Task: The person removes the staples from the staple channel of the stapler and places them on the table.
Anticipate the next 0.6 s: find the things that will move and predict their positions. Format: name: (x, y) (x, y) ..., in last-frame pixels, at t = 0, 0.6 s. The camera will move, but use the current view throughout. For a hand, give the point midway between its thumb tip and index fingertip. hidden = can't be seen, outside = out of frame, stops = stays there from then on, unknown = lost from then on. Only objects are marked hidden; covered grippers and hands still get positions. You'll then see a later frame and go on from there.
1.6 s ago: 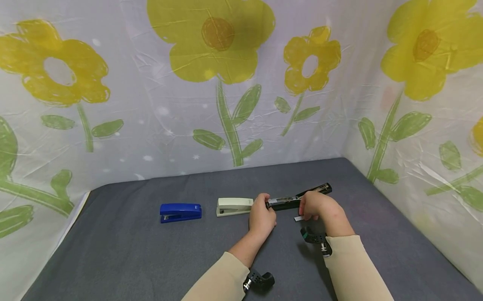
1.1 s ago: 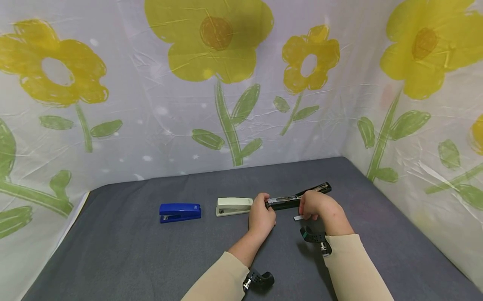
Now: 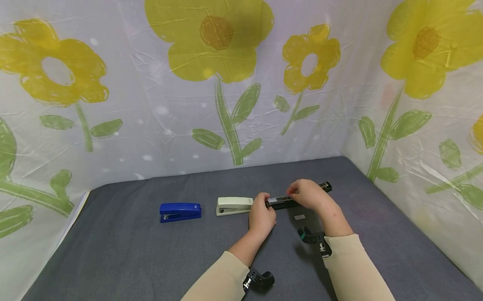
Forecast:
black stapler: (291, 202) (282, 205)
right hand: (284, 195) (275, 200)

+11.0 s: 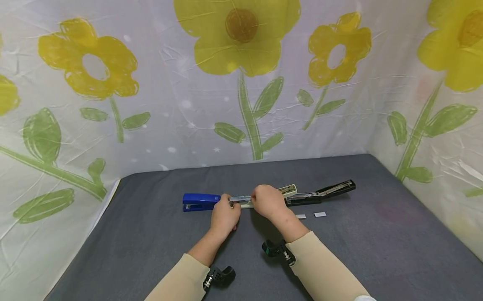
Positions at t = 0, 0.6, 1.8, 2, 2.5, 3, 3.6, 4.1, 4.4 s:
cream white stapler: (250, 202) (248, 204) (254, 202) (254, 203) (255, 201) (254, 201) (250, 202) (273, 194) (273, 194)
silver staple strip: hidden (244, 197) (249, 195) (251, 198) (256, 212) (256, 218) (256, 219) hidden hidden
right hand: (249, 201) (242, 195) (247, 194) (249, 197) (254, 211) (258, 217) (249, 212) (239, 202) (236, 203)

